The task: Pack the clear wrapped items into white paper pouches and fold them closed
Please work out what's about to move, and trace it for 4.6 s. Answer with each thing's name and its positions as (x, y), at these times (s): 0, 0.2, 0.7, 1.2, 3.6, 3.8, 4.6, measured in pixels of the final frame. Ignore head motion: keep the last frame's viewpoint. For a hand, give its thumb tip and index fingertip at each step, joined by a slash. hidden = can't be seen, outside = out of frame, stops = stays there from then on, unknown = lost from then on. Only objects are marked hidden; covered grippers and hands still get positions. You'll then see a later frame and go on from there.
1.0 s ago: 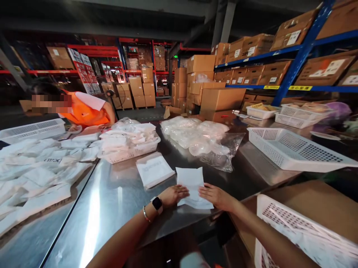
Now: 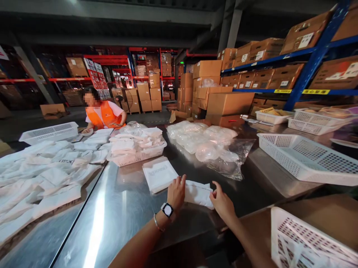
white paper pouch: (198, 194) (193, 188) (195, 192) (139, 124) hidden hidden hidden
white paper pouch: hidden hidden (161, 174) (161, 174) (166, 179) (166, 182) (168, 196)
clear wrapped round item: hidden hidden hidden hidden (219, 178) (220, 177) (198, 195)
left hand: (185, 185)/(187, 178) (198, 197)/(201, 190) (195, 195)/(195, 194) (138, 133)/(143, 129) (164, 193)/(167, 195) (164, 192)/(167, 194) (168, 209)/(170, 208)
right hand: (212, 192)/(210, 183) (202, 192)/(194, 182) (201, 194)/(200, 185) (208, 189)/(204, 185) (220, 187)/(218, 187) (220, 182)/(219, 182) (199, 206)/(195, 199)

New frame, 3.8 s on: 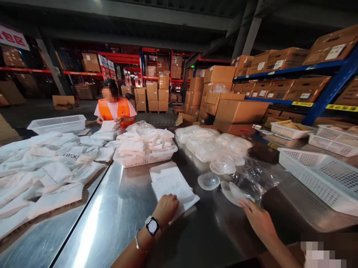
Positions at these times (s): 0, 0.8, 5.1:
white paper pouch: (176, 194) (179, 211) (190, 232)
clear wrapped round item: (237, 195) (213, 215) hidden
left hand: (173, 204)/(175, 207) (177, 227)/(179, 226) (164, 233)/(177, 219)
right hand: (239, 201)/(235, 200) (215, 230)/(209, 219) (254, 238)/(246, 224)

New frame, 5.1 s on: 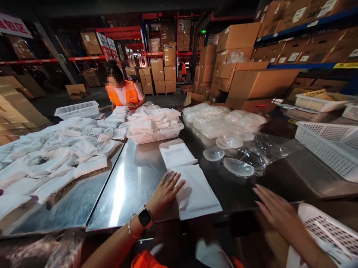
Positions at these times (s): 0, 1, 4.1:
white paper pouch: (195, 191) (191, 201) hidden
left hand: (173, 191)/(184, 182) (174, 207)/(178, 214) unknown
right hand: (252, 198)/(247, 188) (214, 205)/(209, 210) (212, 158)/(210, 156)

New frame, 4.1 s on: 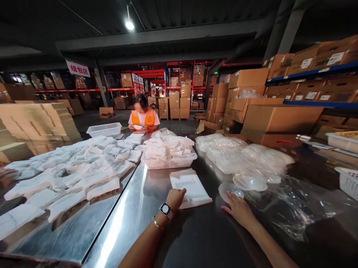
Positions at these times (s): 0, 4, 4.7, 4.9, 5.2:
white paper pouch: hidden (192, 236) (194, 239) (194, 234) (192, 251)

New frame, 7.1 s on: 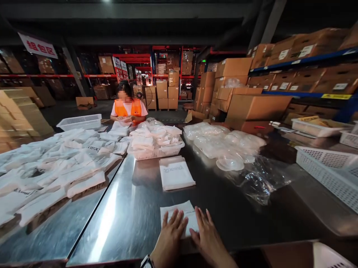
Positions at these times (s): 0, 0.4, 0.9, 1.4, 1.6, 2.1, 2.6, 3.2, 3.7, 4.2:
white paper pouch: (180, 218) (87, 180) hidden hidden hidden hidden hidden hidden hidden hidden
white paper pouch: (176, 175) (176, 175) (177, 173) (177, 173) (177, 200) (174, 219) (183, 230) (183, 221) (182, 213) (176, 208)
clear wrapped round item: (229, 164) (229, 163) (226, 175) (223, 188) (221, 199) outside (183, 207) (181, 199) (183, 254) hidden
left hand: (178, 230)/(188, 217) (99, 187)/(104, 174) (174, 183)/(174, 185) (168, 181)/(172, 179) (173, 217)/(174, 217) (168, 241)/(169, 243) (175, 248)/(173, 251) (175, 236)/(175, 231) (177, 234)/(180, 227) (180, 232)/(184, 226)
right hand: (191, 228)/(190, 209) (228, 169)/(223, 168) unknown

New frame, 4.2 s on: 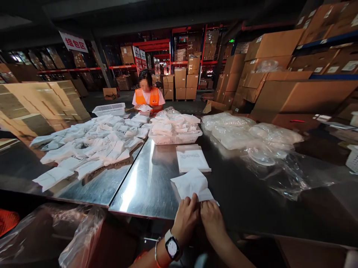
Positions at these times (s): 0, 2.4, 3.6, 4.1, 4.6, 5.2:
white paper pouch: (192, 188) (197, 195) (201, 198) (193, 204) (197, 209) (199, 201)
left hand: (195, 209)/(198, 204) (182, 207)/(177, 192) (184, 215)/(181, 193) (171, 202)/(183, 192) (181, 219)/(191, 215) (181, 196)/(183, 206)
right hand: (207, 207)/(199, 207) (190, 211)/(184, 213) unknown

